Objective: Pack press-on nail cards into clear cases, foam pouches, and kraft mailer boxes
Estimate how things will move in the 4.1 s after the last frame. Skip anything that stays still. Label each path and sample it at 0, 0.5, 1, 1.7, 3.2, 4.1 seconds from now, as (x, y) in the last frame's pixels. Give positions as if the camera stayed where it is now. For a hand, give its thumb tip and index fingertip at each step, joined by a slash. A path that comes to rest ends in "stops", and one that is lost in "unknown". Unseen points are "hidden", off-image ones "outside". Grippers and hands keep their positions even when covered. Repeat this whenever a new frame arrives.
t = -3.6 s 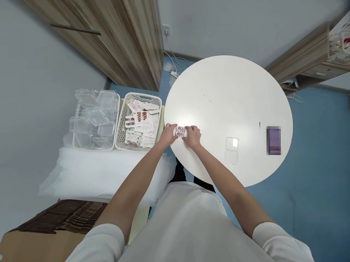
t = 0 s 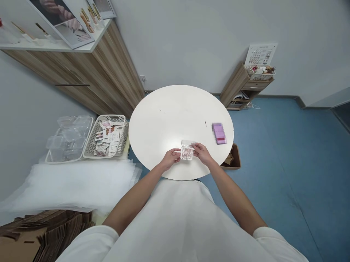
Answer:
clear plastic hinged case: (187, 151) (186, 152) (190, 150) (188, 149) (143, 137) (142, 135)
press-on nail card: (186, 154) (186, 153) (190, 151) (188, 149) (143, 137) (142, 135)
left hand: (181, 155)/(180, 151) (181, 155)/(180, 151) (184, 154)/(184, 153) (183, 153)/(182, 150) (139, 144)/(137, 139) (138, 145)/(134, 139)
right hand: (194, 147)/(192, 145) (194, 151)/(193, 147) (195, 152)/(196, 145) (193, 151)/(195, 145) (145, 143)/(150, 136) (143, 143)/(149, 135)

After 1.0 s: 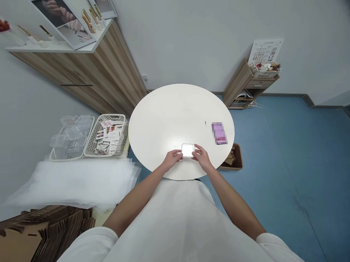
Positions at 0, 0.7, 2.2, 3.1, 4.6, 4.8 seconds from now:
clear plastic hinged case: (188, 150) (187, 149) (142, 136) stops
press-on nail card: (188, 151) (187, 149) (142, 136) stops
left hand: (182, 154)/(182, 152) (181, 152)/(181, 150) (138, 143)/(137, 138) (138, 144)/(134, 138) (113, 188)/(107, 183) (113, 192)/(107, 186)
right hand: (193, 152)/(194, 145) (191, 151)/(194, 145) (144, 142)/(150, 135) (142, 142)/(148, 134) (113, 183)/(109, 178) (110, 181)/(111, 172)

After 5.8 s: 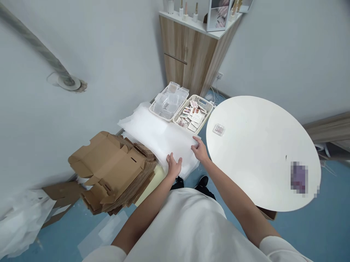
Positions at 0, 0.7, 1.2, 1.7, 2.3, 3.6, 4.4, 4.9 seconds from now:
clear plastic hinged case: (219, 130) (219, 130) (219, 130) (219, 130) (219, 130) (250, 167) (249, 175) (246, 174)
press-on nail card: (219, 130) (219, 130) (219, 130) (219, 130) (219, 130) (250, 167) (248, 176) (246, 174)
white foam pouch: (180, 148) (237, 157) (247, 166) (249, 163) (252, 163) (252, 163) (252, 163) (249, 166)
left hand: (181, 159)/(173, 153) (228, 162)/(224, 149) (237, 166)/(234, 154) (242, 174)/(243, 164) (233, 157)/(230, 146) (244, 169)/(244, 165) (244, 182)/(248, 174) (242, 183)/(248, 175)
right hand: (194, 146)/(194, 137) (263, 176)/(260, 174) (262, 189)/(258, 185) (257, 182)/(256, 174) (248, 164)/(249, 157) (258, 176)/(256, 169) (250, 187)/(251, 176) (250, 182)/(248, 175)

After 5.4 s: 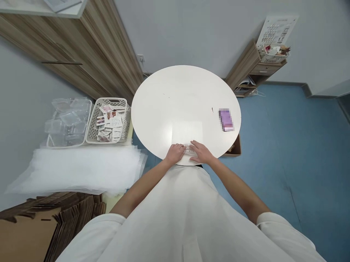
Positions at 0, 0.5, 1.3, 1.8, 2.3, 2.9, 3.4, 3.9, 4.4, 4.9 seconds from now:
white foam pouch: (187, 138) (185, 138) (183, 139) (181, 139) (186, 139) (184, 138) (181, 140) (181, 140) (180, 140) (183, 140)
left hand: (182, 153)/(186, 149) (184, 152)/(186, 147) (181, 145)/(184, 139) (185, 152)/(187, 143) (185, 151)/(190, 144) (185, 155)/(190, 146) (177, 152)/(168, 144) (176, 149)/(173, 146) (174, 146)/(171, 149) (184, 154)/(186, 148)
right hand: (191, 157)/(189, 148) (195, 152)/(192, 148) (190, 139)/(189, 140) (194, 145)/(199, 137) (197, 145)/(198, 146) (191, 146)/(189, 143) (189, 149)/(189, 143) (188, 149)/(188, 143) (187, 150)/(187, 143) (189, 147)/(188, 143)

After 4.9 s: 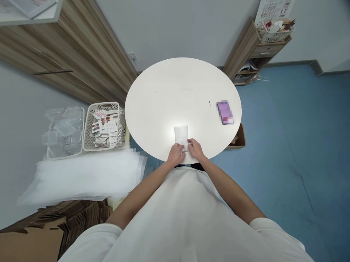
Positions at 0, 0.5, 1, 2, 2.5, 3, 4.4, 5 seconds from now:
white foam pouch: (182, 138) (181, 139) (182, 143) (182, 137) (183, 138) (174, 134) (138, 119) (138, 119)
left hand: (183, 153)/(185, 147) (179, 150)/(182, 142) (179, 160)/(184, 146) (177, 141)/(176, 135) (178, 143)/(174, 139) (171, 139)/(169, 135) (139, 132)/(132, 128) (140, 165)/(137, 160)
right hand: (188, 145)/(187, 141) (187, 145)/(185, 139) (188, 157)/(183, 149) (185, 142)/(187, 135) (190, 148)/(190, 138) (178, 140)/(180, 134) (153, 131)/(154, 122) (148, 153)/(147, 151)

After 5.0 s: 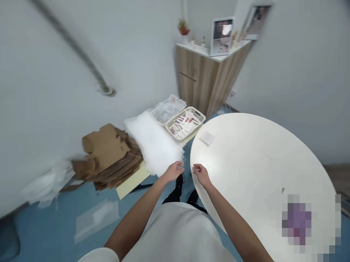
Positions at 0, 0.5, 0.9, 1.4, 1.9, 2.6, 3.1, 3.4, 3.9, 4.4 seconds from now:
flat kraft mailer box: (106, 148) (106, 148) (106, 151) (103, 150) (101, 149) (105, 149) (140, 148) (185, 163) (228, 186) (233, 186)
left hand: (184, 170)/(183, 164) (116, 166)/(115, 160) (110, 168)/(110, 163) (106, 169)/(111, 166) (107, 166)/(110, 167) (100, 172)/(107, 169) (123, 166)/(114, 156) (166, 174)/(161, 160) (201, 178)/(205, 172) (211, 176)/(211, 170)
right hand: (194, 169)/(193, 166) (140, 158)/(140, 152) (127, 151)/(127, 145) (126, 142)/(126, 142) (115, 149)/(118, 147) (120, 152)/(129, 142) (160, 156)/(163, 151) (204, 182)/(206, 175) (251, 221)/(251, 211) (245, 223)/(252, 216)

